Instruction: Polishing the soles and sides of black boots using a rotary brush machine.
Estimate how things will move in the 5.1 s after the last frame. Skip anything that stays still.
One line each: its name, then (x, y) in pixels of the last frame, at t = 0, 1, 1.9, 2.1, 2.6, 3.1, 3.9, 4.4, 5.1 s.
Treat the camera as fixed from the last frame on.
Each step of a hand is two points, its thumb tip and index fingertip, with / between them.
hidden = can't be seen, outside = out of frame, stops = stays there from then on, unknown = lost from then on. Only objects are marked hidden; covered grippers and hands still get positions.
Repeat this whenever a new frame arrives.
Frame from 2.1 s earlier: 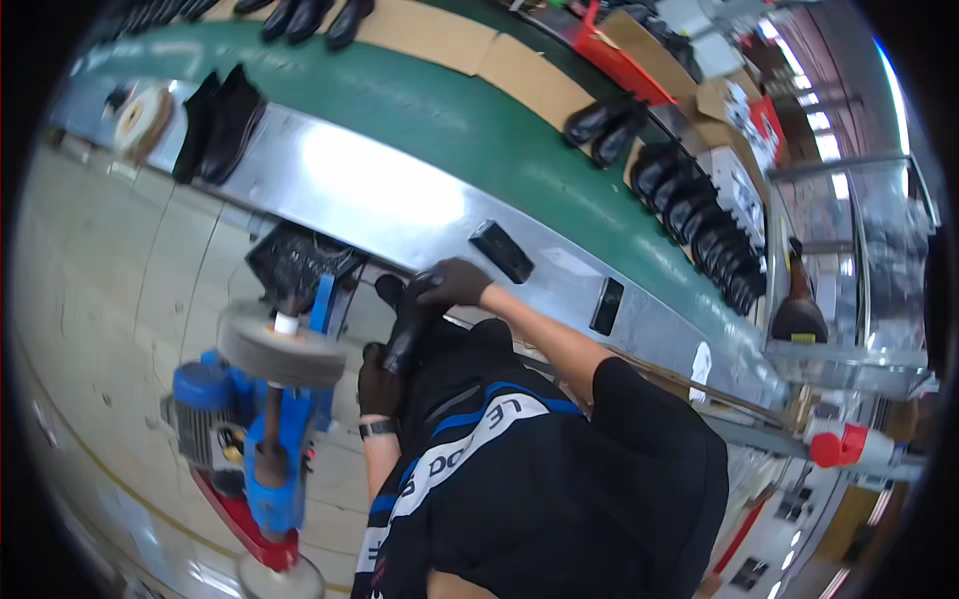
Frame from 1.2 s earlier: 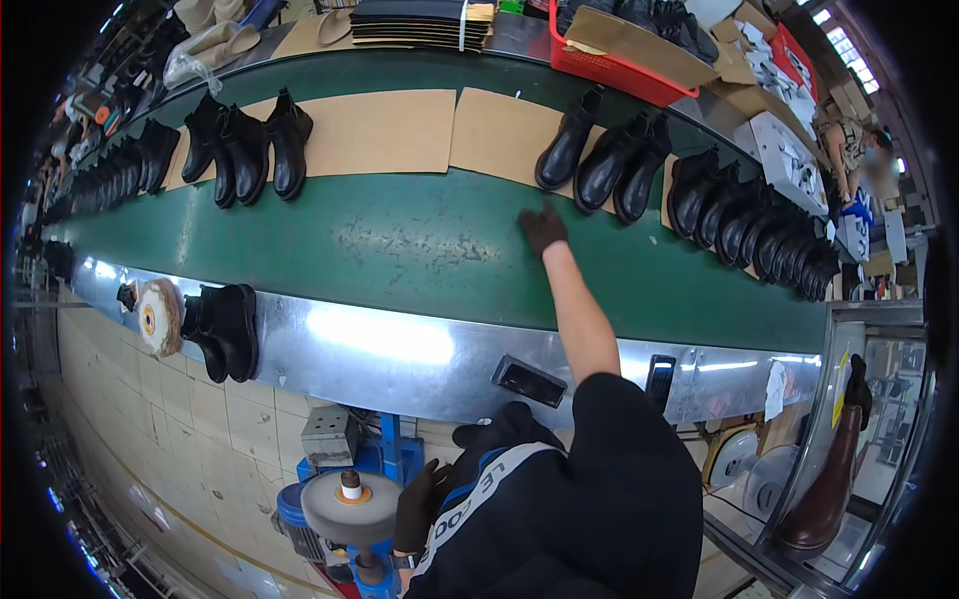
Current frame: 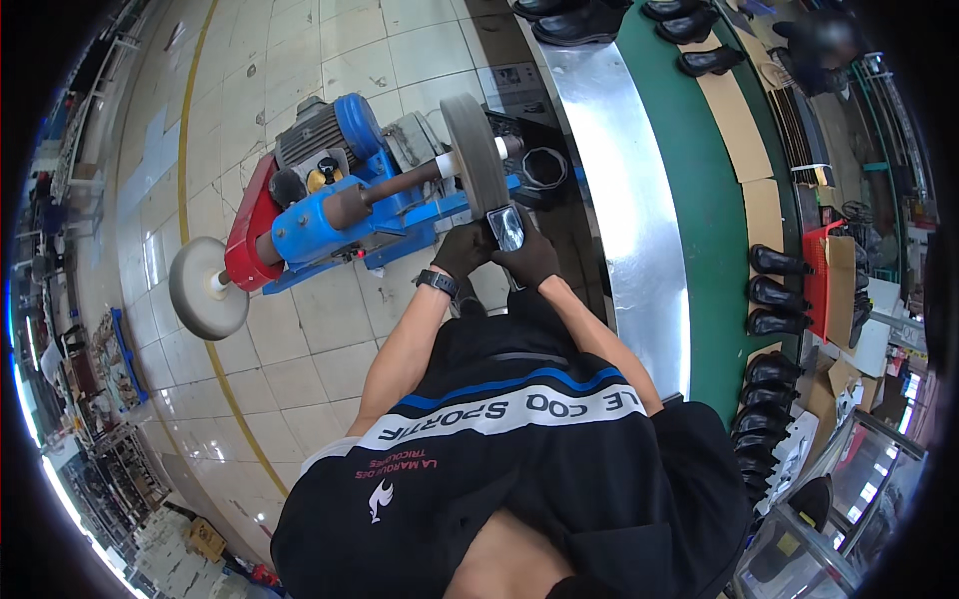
black leather boot: (709, 61) (709, 61) (714, 72) (713, 72) (727, 150) (611, 238) (585, 297) (533, 253) (524, 263)
black polishing wax block: (506, 229) (563, 218) hidden hidden (652, 293) stops
left hand: (497, 253)/(492, 242) (467, 270)/(474, 257) (441, 305)/(441, 296) (481, 298)/(482, 278) (662, 209)/(651, 120) (592, 266)/(562, 197) (516, 230)/(550, 240) (471, 204)/(508, 205) (467, 217)/(505, 221)
right hand: (499, 258)/(520, 204) (543, 255)/(571, 220) (711, 70)/(721, 63) (713, 74)/(715, 74) (761, 171)/(757, 178) (693, 261)/(687, 262) (621, 340)/(619, 308) (531, 270)/(517, 268) (529, 323)/(545, 259)

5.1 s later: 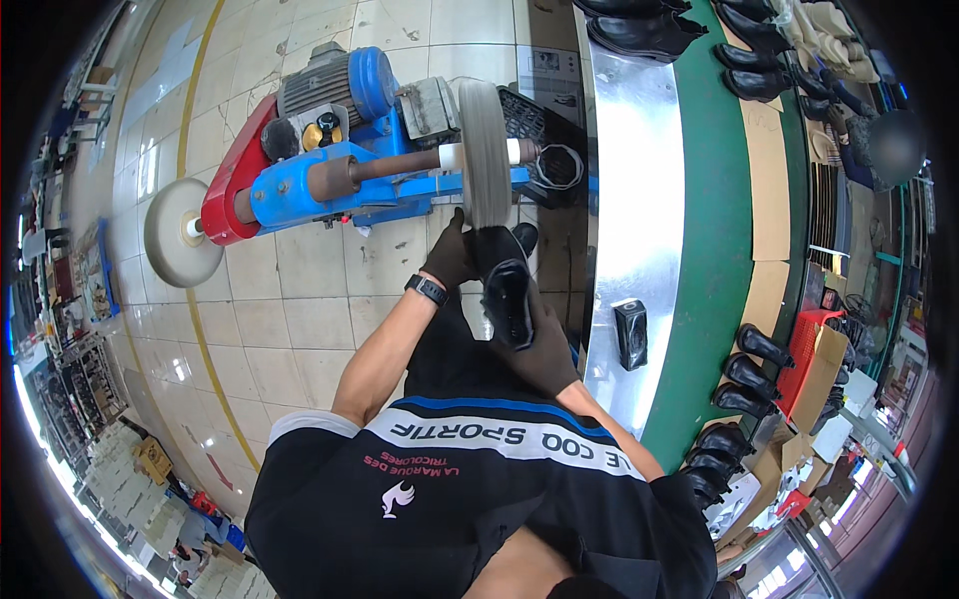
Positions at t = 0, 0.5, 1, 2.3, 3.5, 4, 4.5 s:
black leather boot: (505, 282) (470, 256) (538, 275) (500, 253) (483, 276) (504, 289) (525, 262)
left hand: (462, 208)/(500, 221) (476, 210)/(517, 219) (470, 212)/(501, 211) (547, 339)/(543, 328) (447, 216)/(468, 225) (445, 205)/(482, 225) (510, 241)/(515, 201)
right hand: (497, 341)/(530, 279) (491, 285)/(485, 235) (526, 315)/(535, 285) (517, 254)/(498, 249) (478, 283)/(505, 264) (512, 315)/(528, 276) (563, 286)/(523, 276)

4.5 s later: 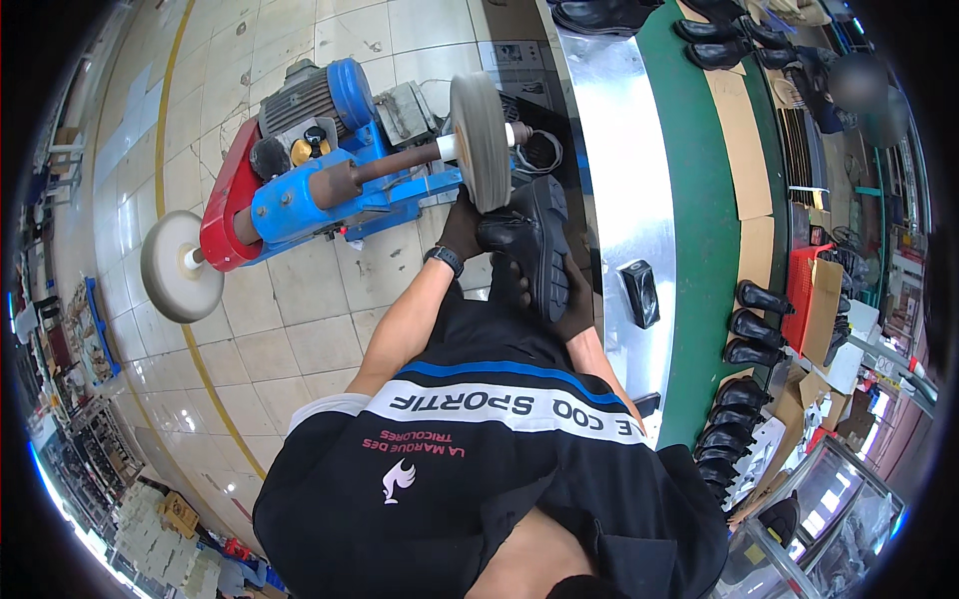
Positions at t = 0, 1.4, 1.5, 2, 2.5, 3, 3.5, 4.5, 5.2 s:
black leather boot: (532, 240) (482, 226) (484, 228) (476, 224) (656, 255) (769, 264) (766, 284) stops
black leather boot: (716, 54) (716, 54) (716, 54) (716, 54) (716, 54) (716, 54) (716, 54) (698, 122) (593, 276)
left hand: (512, 224)/(509, 186) (443, 218)/(452, 216) (437, 242)/(447, 212) (429, 250)/(427, 241) (510, 218)/(531, 230) (536, 185)/(539, 206) (501, 253)/(496, 230) (605, 171)/(568, 116) (503, 210)/(540, 216)
right hand: (573, 256)/(532, 254) (514, 196)/(500, 213) (510, 202)/(499, 217) (487, 199)/(481, 211) (641, 285)/(658, 263) (741, 264)/(735, 261) (691, 153)/(691, 151) (752, 128)/(747, 127) (625, 286)/(607, 274)

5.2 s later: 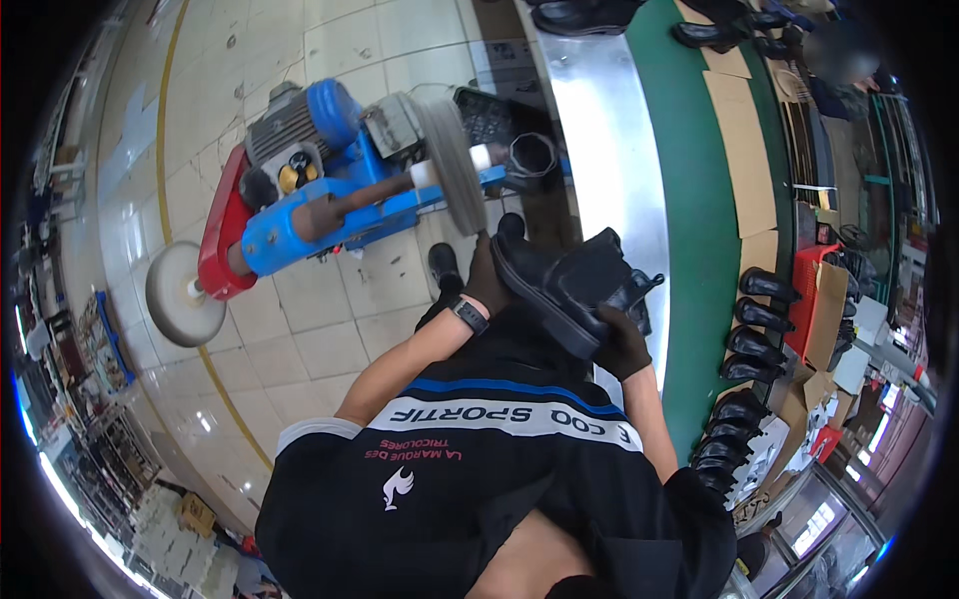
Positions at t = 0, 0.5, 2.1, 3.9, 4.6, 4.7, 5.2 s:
black leather boot: (577, 292) (503, 250) (496, 253) (480, 269) (483, 268) (493, 268) (504, 286)
left hand: (486, 227)/(524, 231) (435, 194)/(479, 198) (454, 249)/(456, 234) (452, 226)/(451, 226) (437, 247)/(437, 248) (442, 241)/(447, 248) (467, 230)/(489, 233)
right hand: (609, 303)/(592, 289) (504, 261)/(489, 259) (518, 241)/(492, 247) (481, 252)/(469, 253) (481, 326)/(508, 262) (485, 325)/(511, 264) (514, 321)/(530, 274)

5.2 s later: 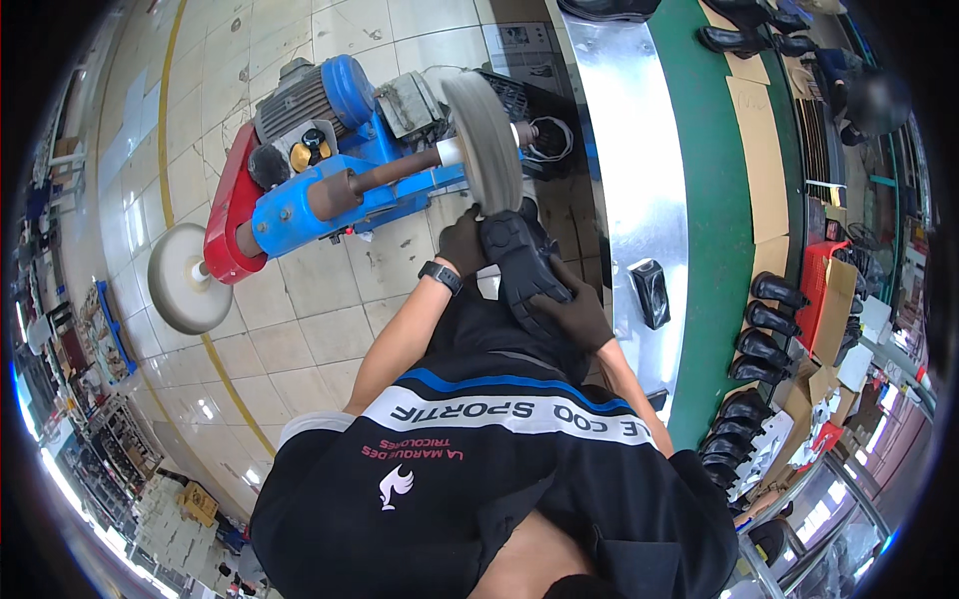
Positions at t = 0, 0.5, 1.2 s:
black leather boot: (524, 270) (539, 251) (556, 252)
left hand: (486, 212)/(508, 216) (491, 236)/(498, 226) (496, 218)/(502, 205)
right hand: (537, 306)/(552, 258) (572, 286)/(552, 275) (577, 274)/(581, 242)

